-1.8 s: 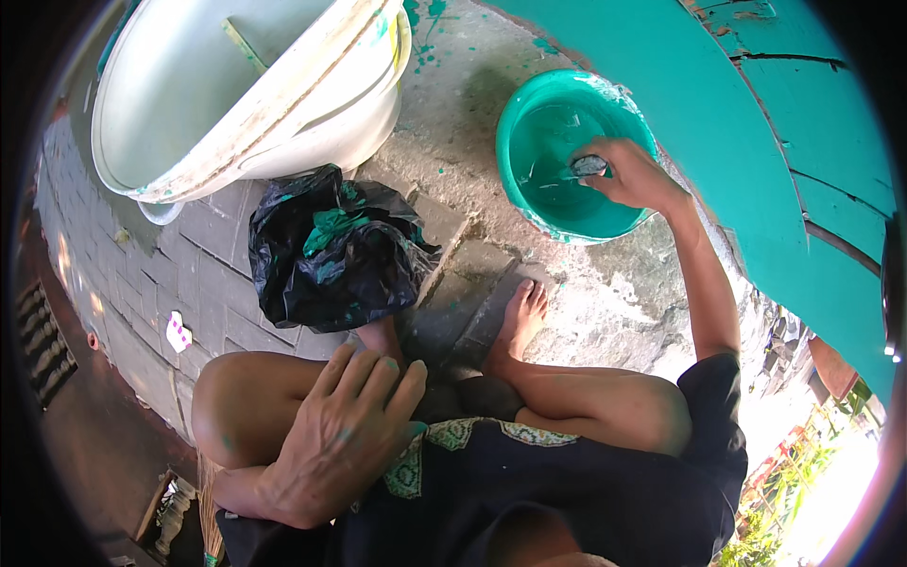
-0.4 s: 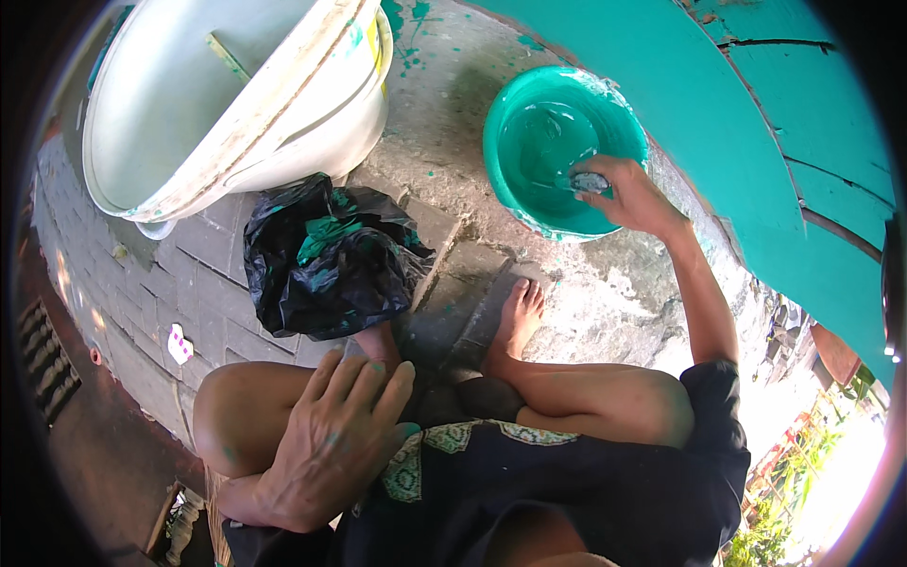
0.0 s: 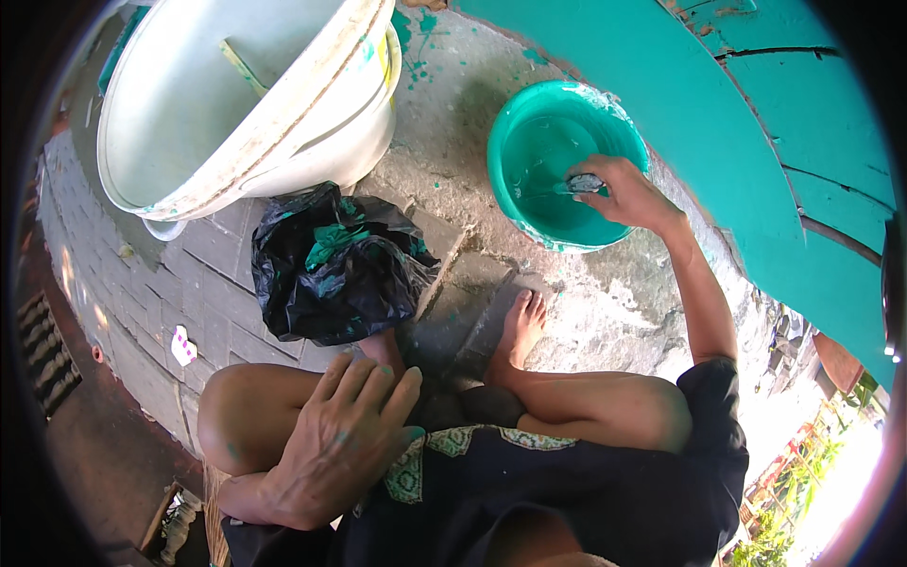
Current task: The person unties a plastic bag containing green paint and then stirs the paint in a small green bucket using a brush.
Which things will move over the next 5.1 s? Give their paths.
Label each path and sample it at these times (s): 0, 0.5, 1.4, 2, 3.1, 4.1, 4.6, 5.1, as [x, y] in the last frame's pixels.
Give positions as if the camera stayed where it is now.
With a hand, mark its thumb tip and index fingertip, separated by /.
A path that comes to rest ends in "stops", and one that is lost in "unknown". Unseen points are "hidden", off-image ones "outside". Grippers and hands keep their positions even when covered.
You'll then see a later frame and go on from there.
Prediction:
paint-covered brush with grey handle: [572, 186] [583, 149] [577, 210] [584, 161] [580, 186] [581, 174] [592, 152] [579, 188]
right hand: [583, 199]/[571, 177] [588, 158]/[582, 135] [588, 225]/[574, 201] [594, 174]/[586, 149] [585, 201]/[578, 179] [589, 187]/[582, 163] [594, 163]/[593, 142] [579, 199]/[577, 180]

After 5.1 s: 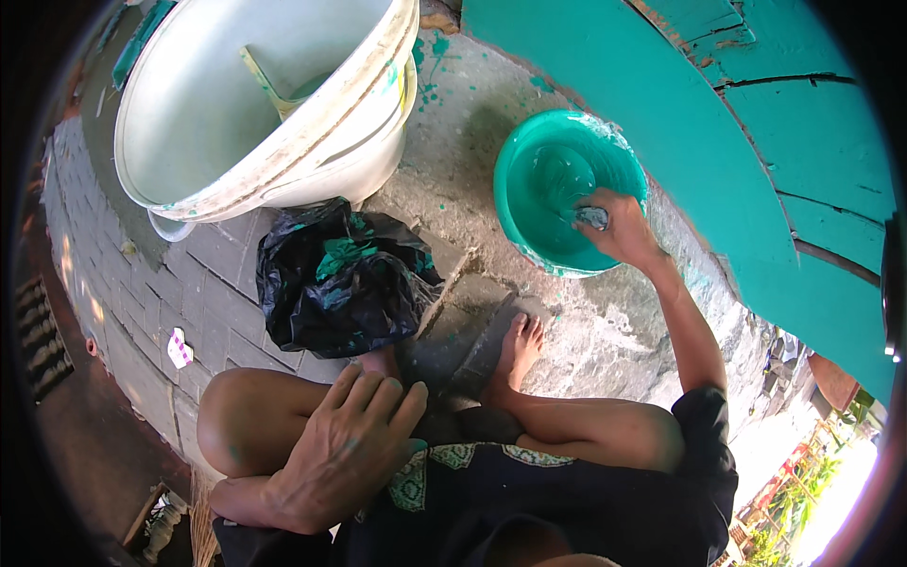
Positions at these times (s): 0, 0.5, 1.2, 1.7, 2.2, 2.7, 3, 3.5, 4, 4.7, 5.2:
paint-covered brush with grey handle: [580, 214] [600, 210] [651, 197] [596, 188] [582, 180] [572, 229] [574, 240] [592, 184] [582, 208] [580, 210] [565, 201]
right hand: [580, 225]/[578, 206] [624, 224]/[624, 205] [673, 234]/[681, 210] [597, 202]/[590, 178] [587, 193]/[577, 169] [580, 235]/[565, 215] [587, 249]/[573, 229] [597, 197]/[585, 174] [584, 221]/[578, 199] [584, 222]/[580, 200] [565, 214]/[562, 191]

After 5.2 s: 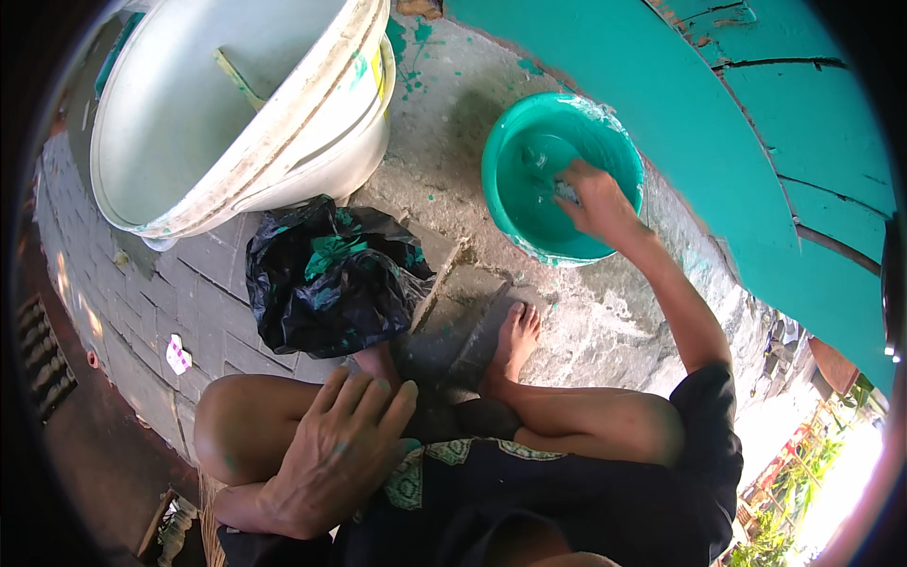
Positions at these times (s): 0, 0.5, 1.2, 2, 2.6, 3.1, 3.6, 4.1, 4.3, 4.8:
paint-covered brush with grey handle: [558, 187] [556, 218] [559, 176] [571, 201] [583, 164] [552, 203] [579, 179] [547, 186] [563, 163] [561, 204]
right hand: [559, 200]/[556, 176] [561, 232]/[554, 208] [566, 190]/[557, 167] [572, 214]/[573, 195] [584, 174]/[583, 154] [551, 212]/[550, 193] [579, 187]/[580, 169] [554, 203]/[549, 182] [564, 174]/[562, 153] [564, 215]/[558, 193]

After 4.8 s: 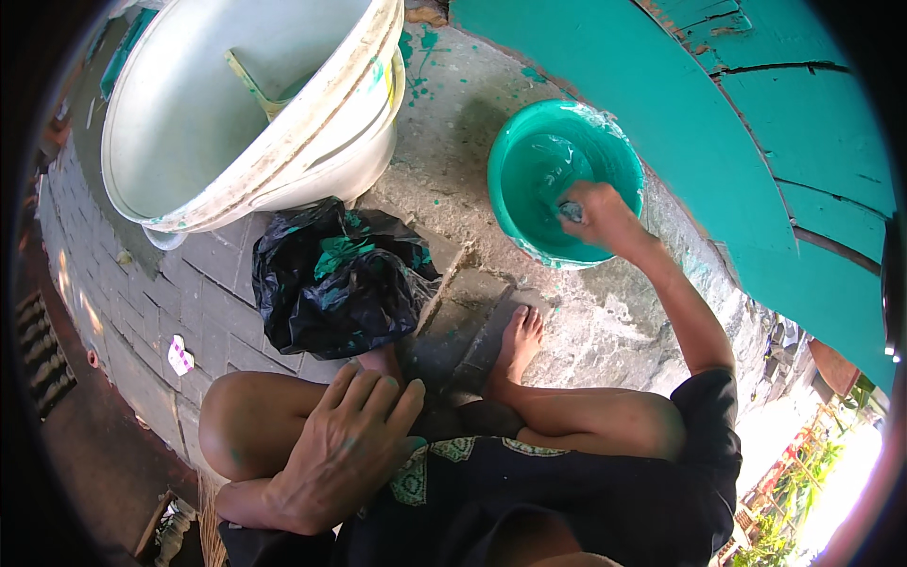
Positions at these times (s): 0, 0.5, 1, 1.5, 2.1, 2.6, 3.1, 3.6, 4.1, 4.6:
paint-covered brush with grey handle: [563, 210] [574, 169] [553, 208] [581, 184] [552, 196] [570, 164] [557, 209] [589, 221] [564, 184] [578, 150]
right hand: [566, 220]/[560, 199] [579, 179]/[575, 160] [555, 220]/[549, 199] [581, 194]/[581, 175] [555, 206]/[549, 185] [570, 176]/[568, 156] [558, 222]/[550, 204] [602, 227]/[584, 216] [572, 199]/[558, 177] [576, 163]/[571, 141]

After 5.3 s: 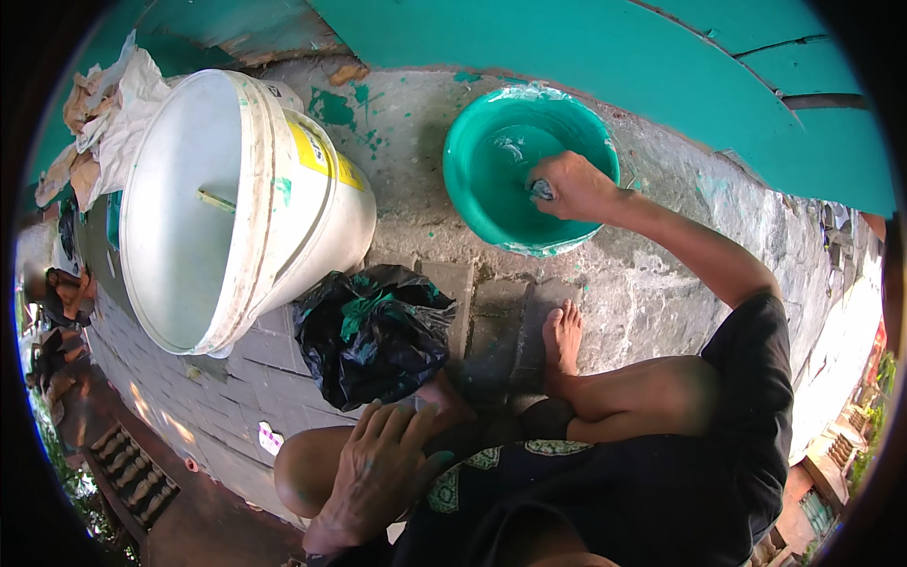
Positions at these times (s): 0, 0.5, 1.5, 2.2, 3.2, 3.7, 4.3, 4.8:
paint-covered brush with grey handle: [537, 189] [539, 150] [527, 199] [558, 157] [534, 216] [537, 153] [522, 211] [563, 227]
right hand: [541, 200]/[532, 185] [536, 165]/[531, 148] [531, 207]/[516, 194] [561, 175]/[551, 158] [547, 224]/[529, 216] [545, 165]/[528, 149] [533, 219]/[516, 211] [578, 232]/[562, 229]

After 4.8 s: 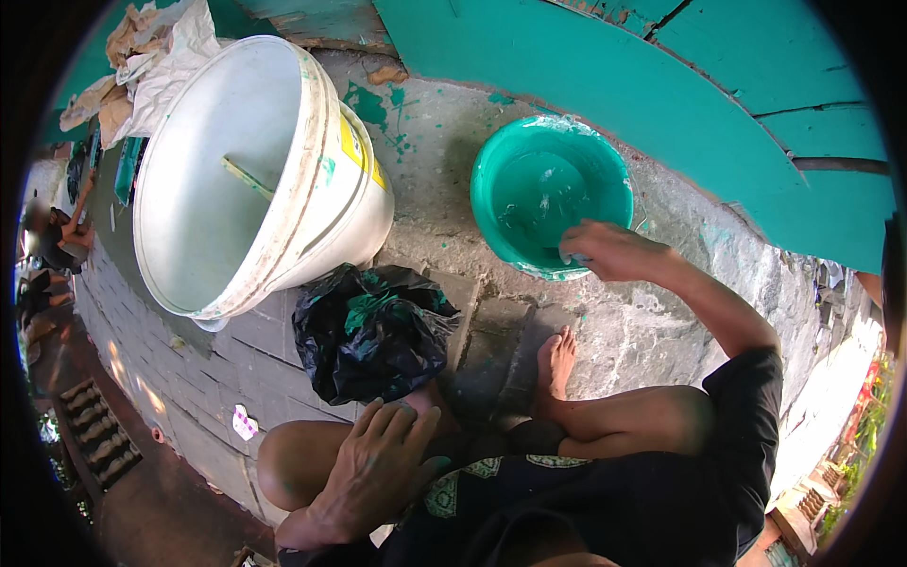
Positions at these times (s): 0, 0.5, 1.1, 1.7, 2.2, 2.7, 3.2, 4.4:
paint-covered brush with grey handle: [571, 255] [541, 217] [554, 162] [558, 201] [568, 215] [604, 187] [588, 194] [575, 186]
right hand: [585, 262]/[570, 257] [556, 227]/[539, 219] [558, 176]/[549, 161] [563, 216]/[552, 203] [570, 228]/[561, 216] [639, 196]/[632, 179] [608, 210]/[601, 192] [587, 204]/[573, 186]

